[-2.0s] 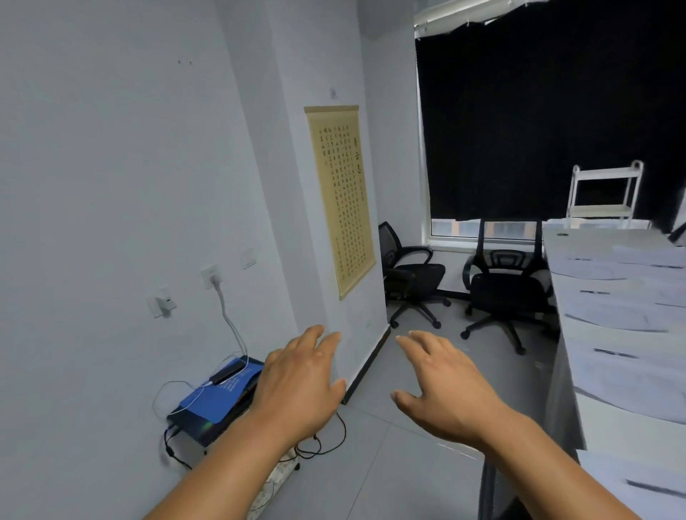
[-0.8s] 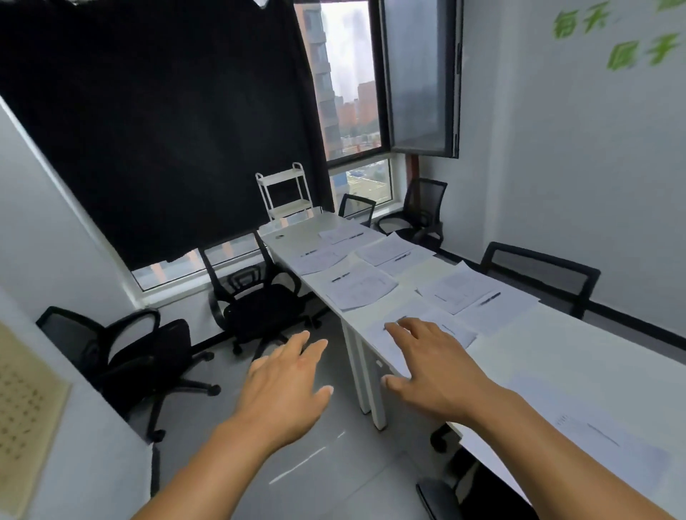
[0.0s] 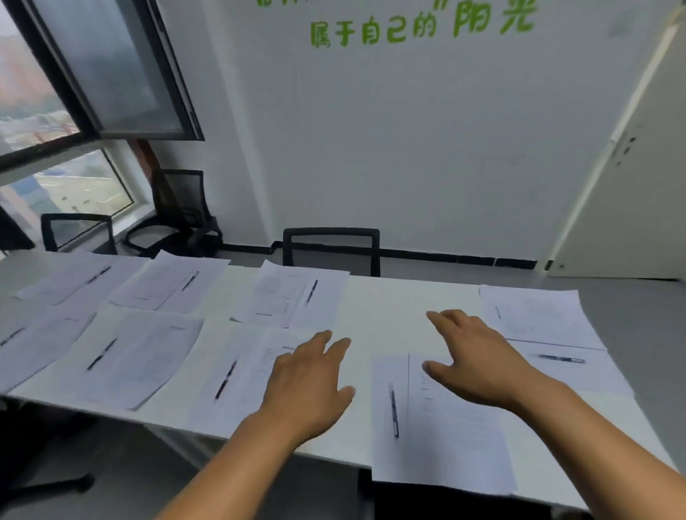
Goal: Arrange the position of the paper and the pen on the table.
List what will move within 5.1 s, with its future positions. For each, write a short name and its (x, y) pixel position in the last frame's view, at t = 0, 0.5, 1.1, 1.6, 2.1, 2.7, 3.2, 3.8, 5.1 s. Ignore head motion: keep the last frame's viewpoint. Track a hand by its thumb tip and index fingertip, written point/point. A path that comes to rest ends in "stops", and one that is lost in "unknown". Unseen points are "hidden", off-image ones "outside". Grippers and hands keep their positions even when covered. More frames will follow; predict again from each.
printed paper sheet: (456, 429) (456, 429) (456, 429) (451, 414) (451, 418) (453, 422) (453, 423) (453, 423) (469, 421)
left hand: (353, 380)/(345, 329) (382, 410)/(385, 364) (398, 455)/(397, 411) (392, 457)/(385, 406) (393, 441)/(388, 395) (382, 437)/(381, 391) (381, 436)/(381, 390) (381, 436)/(381, 390) (335, 387)/(318, 345)
right hand: (426, 357)/(431, 306) (470, 402)/(485, 357) (464, 442)/(471, 402) (444, 447)/(455, 414) (443, 447)/(454, 408) (446, 446)/(456, 409) (446, 446)/(456, 408) (446, 446)/(456, 408) (374, 375)/(389, 345)

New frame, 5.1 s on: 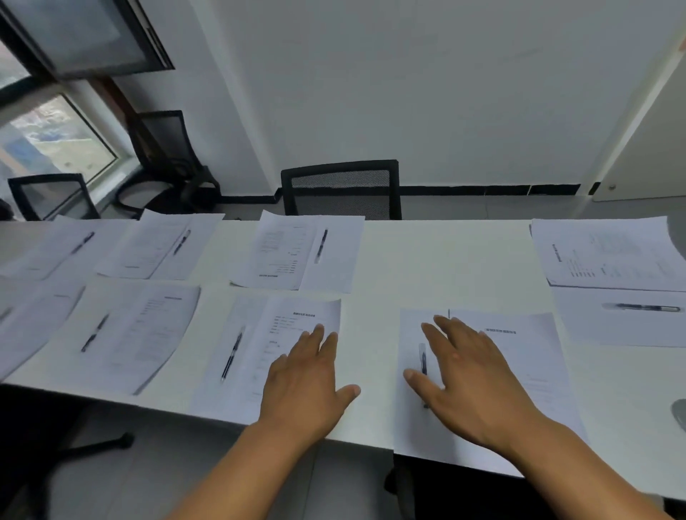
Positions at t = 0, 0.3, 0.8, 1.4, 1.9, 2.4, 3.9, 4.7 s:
printed paper sheet: (292, 338) (292, 338) (292, 338) (292, 338) (292, 338) (288, 357) (304, 358) (304, 359)
left hand: (357, 375)/(330, 320) (288, 386)/(267, 327) (144, 407)/(145, 338) (167, 393)/(178, 345) (197, 407)/(201, 364) (214, 401)/(217, 355) (217, 399)/(221, 355) (216, 390)/(219, 348)
right hand: (411, 362)/(428, 315) (340, 371)/(364, 320) (183, 398)/(225, 344) (219, 386)/(254, 342) (266, 408)/(294, 371) (281, 408)/(312, 372) (300, 408)/(329, 368) (299, 406)/(327, 370)

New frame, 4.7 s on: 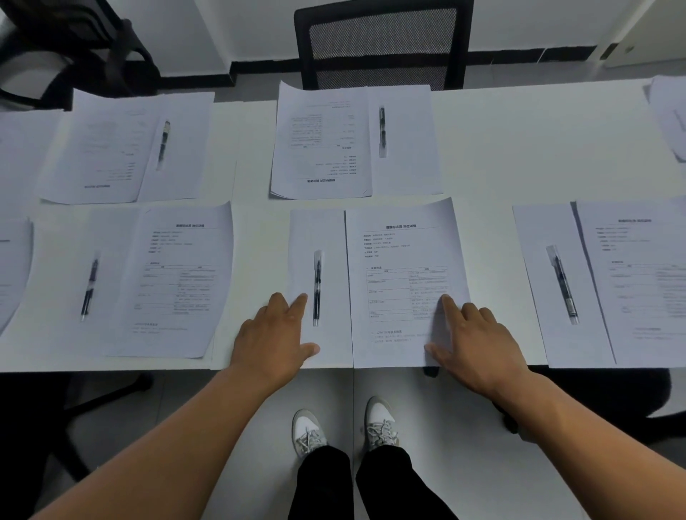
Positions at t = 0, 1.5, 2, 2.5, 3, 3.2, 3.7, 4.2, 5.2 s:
printed paper sheet: (408, 283) (367, 277) stops
blank paper sheet with pen: (318, 287) (296, 283) stops
printed paper sheet: (174, 281) (174, 281) (174, 281) (174, 281) (174, 281) (174, 281) (177, 281) (178, 282) (190, 282)
left hand: (316, 337)/(299, 286) outside outside outside (42, 338)/(54, 287) (53, 334)/(61, 282) (77, 333)/(74, 278) stops
right hand: (430, 339)/(449, 292) (57, 364)/(99, 283) (7, 333)/(51, 258) (93, 325)/(127, 273) (132, 330)/(160, 283) (143, 329)/(171, 284) (168, 324)/(197, 279) (168, 322)/(200, 275) (181, 323)/(207, 273)

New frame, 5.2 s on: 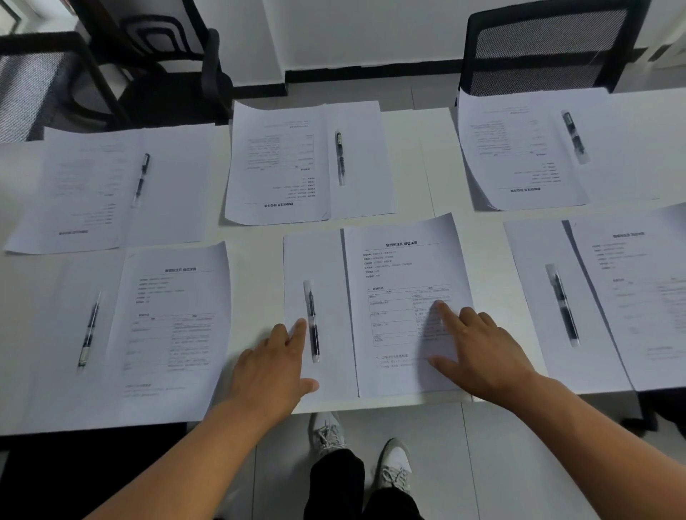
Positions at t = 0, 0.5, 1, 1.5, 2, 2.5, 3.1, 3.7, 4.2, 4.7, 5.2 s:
blank paper sheet with pen: (316, 318) (317, 321) (298, 313) stops
left hand: (319, 370)/(300, 308) (316, 368)/(296, 307) (292, 359)/(259, 296) (165, 453)/(108, 370) outside outside outside (14, 409)/(15, 339) (62, 391)/(50, 321) (69, 385)/(56, 320) (68, 384)/(49, 320)
right hand: (429, 352)/(441, 294) (427, 348)/(447, 295) (390, 358)/(406, 294) (290, 418)/(311, 311) (50, 474)/(100, 348) outside/(4, 348) (60, 432)/(109, 335) (114, 397)/(156, 334) (136, 372)/(173, 315) (143, 368)/(181, 311) (144, 373)/(187, 313)

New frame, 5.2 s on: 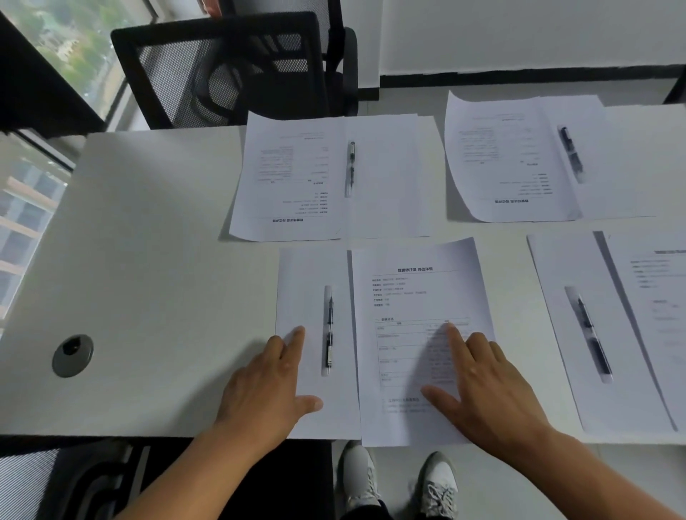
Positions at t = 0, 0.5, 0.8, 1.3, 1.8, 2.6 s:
right hand: (423, 380)/(453, 315) (430, 384)/(460, 318) (429, 381)/(458, 316) (427, 374)/(459, 312) (427, 371)/(458, 309) (439, 372)/(464, 312)

